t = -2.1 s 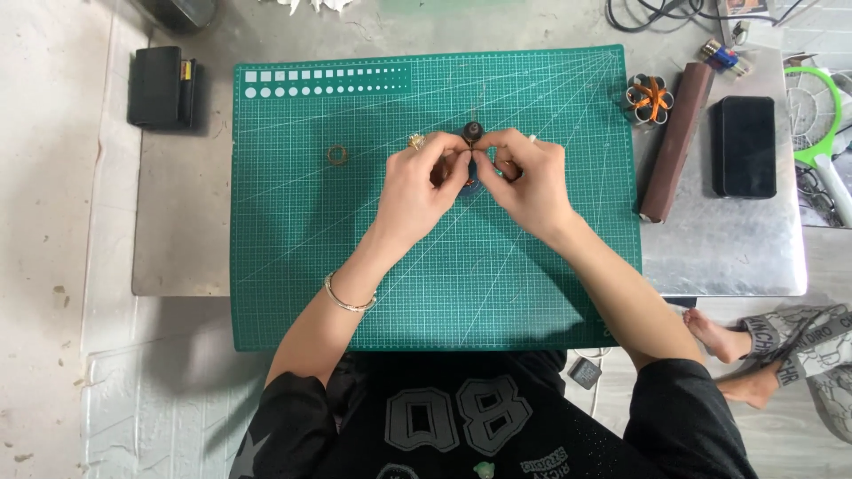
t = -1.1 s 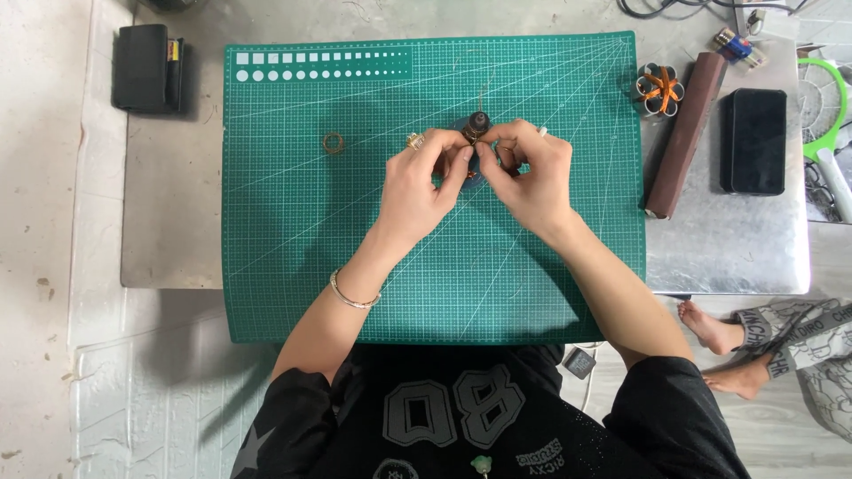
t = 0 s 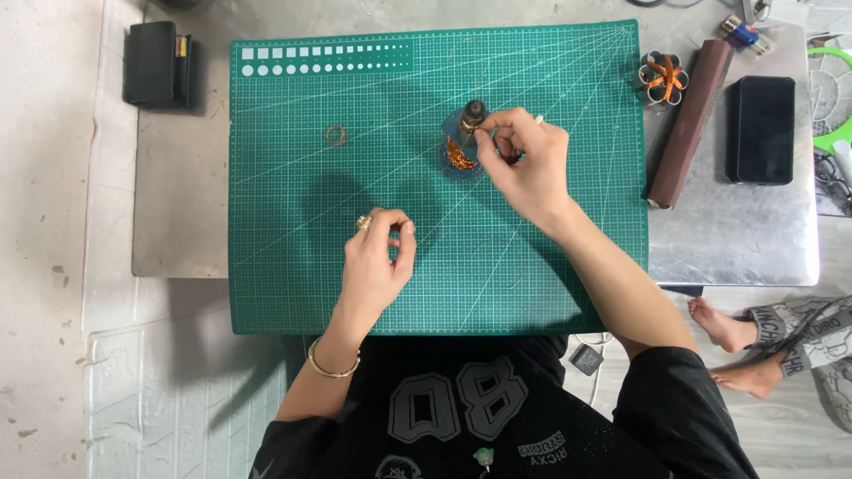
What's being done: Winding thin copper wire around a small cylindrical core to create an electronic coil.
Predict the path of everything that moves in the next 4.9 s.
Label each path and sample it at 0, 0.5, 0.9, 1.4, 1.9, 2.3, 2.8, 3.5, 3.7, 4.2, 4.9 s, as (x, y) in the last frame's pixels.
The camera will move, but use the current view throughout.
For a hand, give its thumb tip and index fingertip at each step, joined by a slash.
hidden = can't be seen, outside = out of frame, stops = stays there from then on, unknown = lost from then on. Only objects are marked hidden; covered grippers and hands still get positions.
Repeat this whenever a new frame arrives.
thin copper wire: (459, 146) (470, 133) (471, 130) (473, 130) (487, 139) (526, 162) (565, 182) (503, 176) (493, 146) (469, 139) (473, 139)
left hand: (406, 226)/(410, 226) (434, 160)/(435, 144) (464, 130)/(470, 137) (469, 128)/(476, 136) (470, 132)/(475, 138) (473, 131)/(472, 141) (473, 129)/(471, 144) (473, 131)/(471, 144) (474, 131)/(472, 144) (463, 145)/(465, 149) (444, 141)/(446, 148)
right hand: (482, 132)/(480, 132) (482, 132)/(480, 131) (480, 134)/(477, 131) (480, 134)/(476, 132) (519, 155)/(516, 156) (622, 209)/(624, 211) (708, 262)/(707, 262) (755, 242)/(748, 246) (667, 168)/(660, 165) (493, 143)/(491, 140) (506, 151)/(505, 160)

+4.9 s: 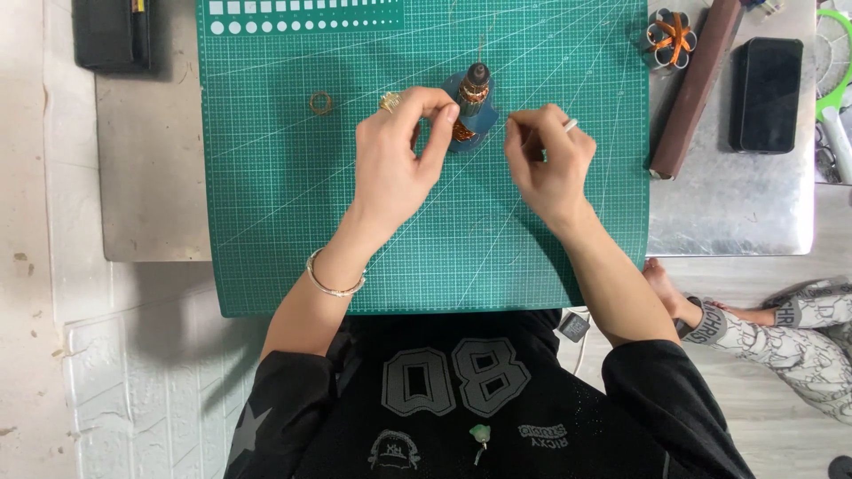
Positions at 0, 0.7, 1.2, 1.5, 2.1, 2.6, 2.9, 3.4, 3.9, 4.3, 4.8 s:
thin copper wire: (482, 104) (480, 99) (479, 99) (470, 112) (455, 114) (471, 104) (471, 104) (474, 100) (467, 104) (459, 104) (439, 97)
left hand: (451, 106)/(452, 114) (514, 113)/(523, 109) (535, 117)/(548, 114) (551, 124)/(566, 125) (554, 140)/(566, 165) (519, 232)/(509, 172) (454, 131)/(448, 97) (470, 107)/(472, 106) (438, 117)/(442, 125) (368, 121)/(374, 133) (259, 105)/(266, 110)
right hand: (513, 117)/(512, 127) (483, 164)/(481, 184) (439, 158)/(440, 169) (399, 152)/(404, 160) (353, 167)/(361, 167) (442, 209)/(438, 172) (544, 163)/(517, 173) (492, 103)/(491, 94) (503, 107)/(500, 113) (540, 118)/(537, 122) (551, 121)/(545, 123)

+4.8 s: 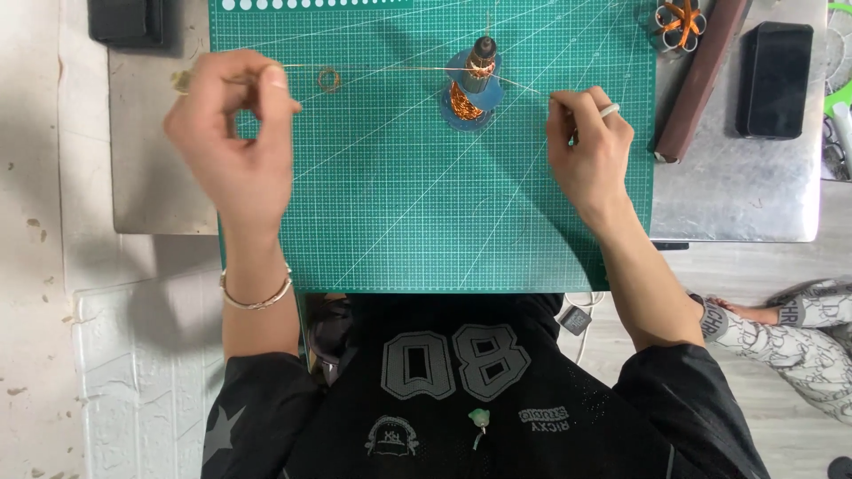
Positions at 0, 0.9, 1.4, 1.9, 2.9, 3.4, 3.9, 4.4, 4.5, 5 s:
thin copper wire: (446, 71) (457, 78) (473, 72) (482, 78) (472, 71) (478, 72) (483, 73) (486, 87) (487, 92) (474, 73)
left hand: (269, 68)/(277, 74) (225, 51)/(241, 56) (458, 75)/(459, 87) (484, 101)/(483, 109) (468, 74)/(457, 93) (545, 61)/(521, 86) (590, 143)/(602, 154) (660, 216)/(645, 231) (664, 226)/(646, 236) (516, 194)/(518, 177)
right hand: (557, 101)/(551, 103) (605, 40)/(587, 52) (482, 88)/(486, 91) (468, 103)/(472, 104) (470, 85)/(470, 97) (463, 108)/(465, 96) (426, 82)/(419, 79) (392, 81)/(385, 85) (387, 89)/(382, 95) (451, 203)/(453, 198)

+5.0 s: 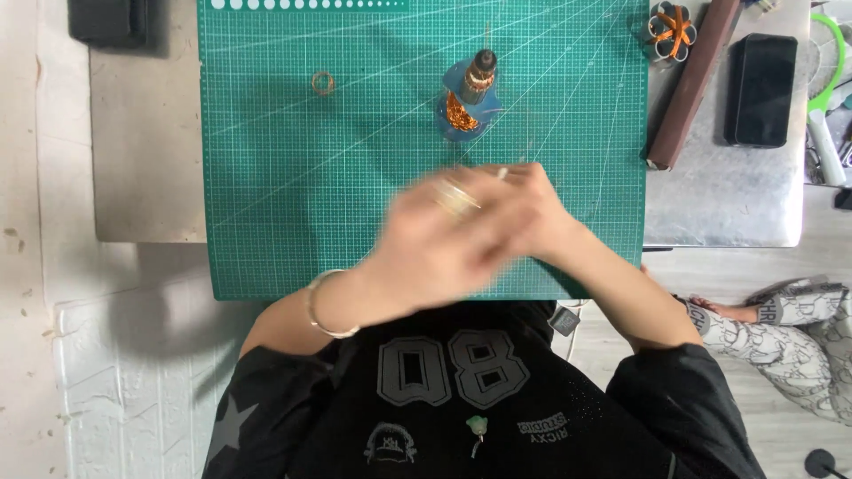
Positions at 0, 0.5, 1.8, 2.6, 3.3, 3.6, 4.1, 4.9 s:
left hand: (520, 210)/(522, 192) (470, 95)/(466, 77) (459, 85)/(456, 90) (579, 166)/(554, 177) (560, 139)/(572, 155) (558, 136)/(569, 153) (564, 134)/(566, 156) (428, 101)/(429, 95)
right hand: (451, 214)/(452, 209) (534, 82)/(533, 75) (473, 133)/(477, 143) (406, 143)/(415, 146) (385, 133)/(388, 144) (357, 135)/(362, 149) (334, 154)/(340, 162) (548, 166)/(519, 173)

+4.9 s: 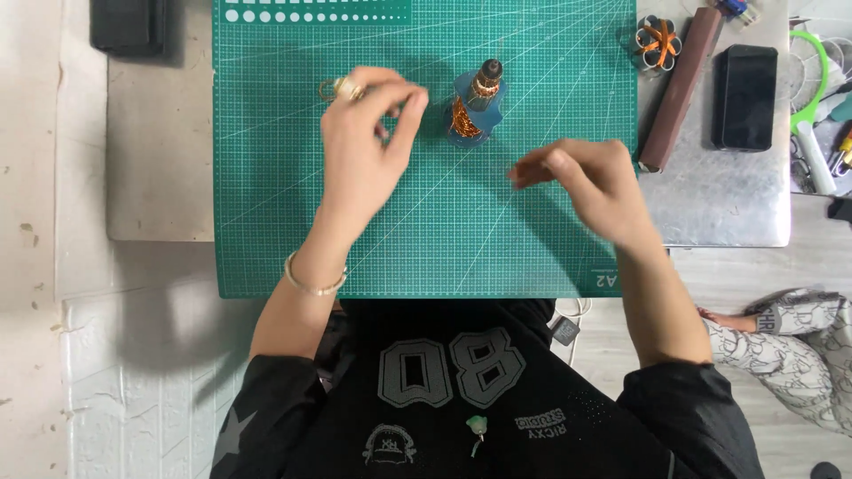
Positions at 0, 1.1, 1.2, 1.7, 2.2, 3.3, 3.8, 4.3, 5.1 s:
thin copper wire: (483, 96) (473, 97) (474, 96) (479, 111) (484, 124) (492, 117) (496, 115) (485, 94) (485, 93)
left hand: (428, 100)/(429, 97) (413, 114)/(419, 126) (401, 117)/(407, 129) (461, 175)/(471, 180) (567, 187)/(563, 196) (604, 243)/(603, 265) (631, 299)/(627, 298) (506, 232)/(513, 209) (467, 89)/(469, 99)
right hand: (541, 160)/(514, 170) (509, 116)/(504, 129) (515, 117)/(510, 127) (486, 138)/(479, 146) (443, 147)/(438, 152) (426, 113)/(415, 105) (425, 110)/(417, 105) (436, 178)/(450, 179) (507, 110)/(505, 107)

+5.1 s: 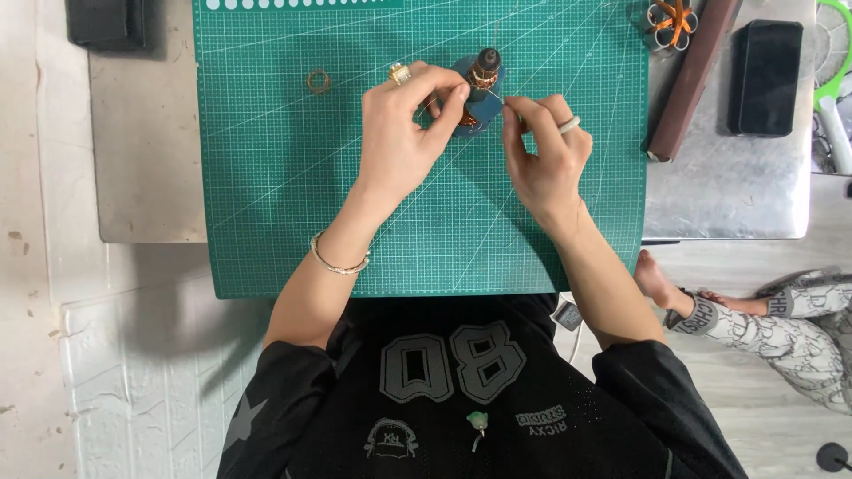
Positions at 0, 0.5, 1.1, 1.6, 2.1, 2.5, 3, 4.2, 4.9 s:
left hand: (464, 85)/(467, 96) (415, 77)/(420, 85) (527, 133)/(509, 113) (588, 169)/(575, 178) (447, 102)/(451, 81) (461, 106)/(468, 103) (448, 94)/(457, 95) (470, 103)/(472, 108) (476, 106)/(477, 107)
right hand: (509, 104)/(507, 102) (541, 123)/(538, 121) (454, 158)/(462, 138) (410, 142)/(411, 85) (456, 179)/(439, 160) (499, 103)/(497, 79) (514, 120)/(507, 114) (475, 110)/(481, 89) (489, 105)/(501, 77)

